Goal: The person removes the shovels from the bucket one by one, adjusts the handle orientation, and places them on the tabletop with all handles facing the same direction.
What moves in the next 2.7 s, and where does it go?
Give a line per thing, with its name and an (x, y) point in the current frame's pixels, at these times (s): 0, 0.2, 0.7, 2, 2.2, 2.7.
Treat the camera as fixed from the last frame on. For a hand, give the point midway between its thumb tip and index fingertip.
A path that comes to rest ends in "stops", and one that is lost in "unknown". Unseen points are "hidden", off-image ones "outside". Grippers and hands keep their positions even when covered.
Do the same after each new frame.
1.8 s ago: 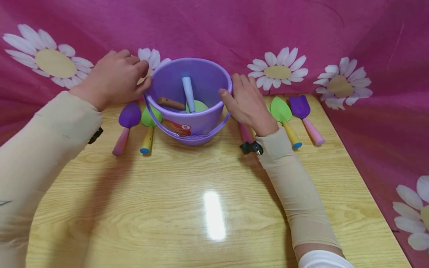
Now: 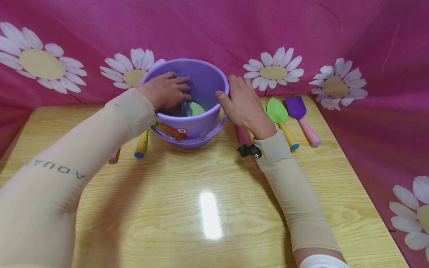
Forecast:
left hand: (190, 108) (189, 108) (189, 107) (182, 105) (180, 100) unknown

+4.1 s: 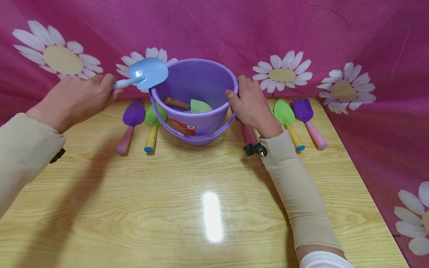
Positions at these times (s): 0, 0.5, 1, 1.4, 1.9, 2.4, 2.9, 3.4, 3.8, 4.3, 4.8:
light blue toy shovel: (139, 78) (120, 83) (106, 93) (100, 99) (101, 110) (100, 117) (104, 118) (110, 117) (113, 116) (119, 114) (126, 113)
left hand: (117, 93) (103, 101) (93, 112) (89, 119) (91, 129) (91, 135) (97, 136) (102, 135) (105, 132) (109, 130) (103, 125)

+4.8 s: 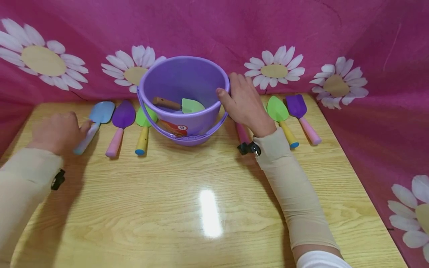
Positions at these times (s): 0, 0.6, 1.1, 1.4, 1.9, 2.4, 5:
pale green shovel with wooden handle: (182, 106) (182, 106) (182, 106) (185, 106) (185, 108) (184, 93) (69, 125)
left hand: (91, 128) (111, 78) (174, 80) (183, 104) (177, 115) (177, 100) (74, 134)

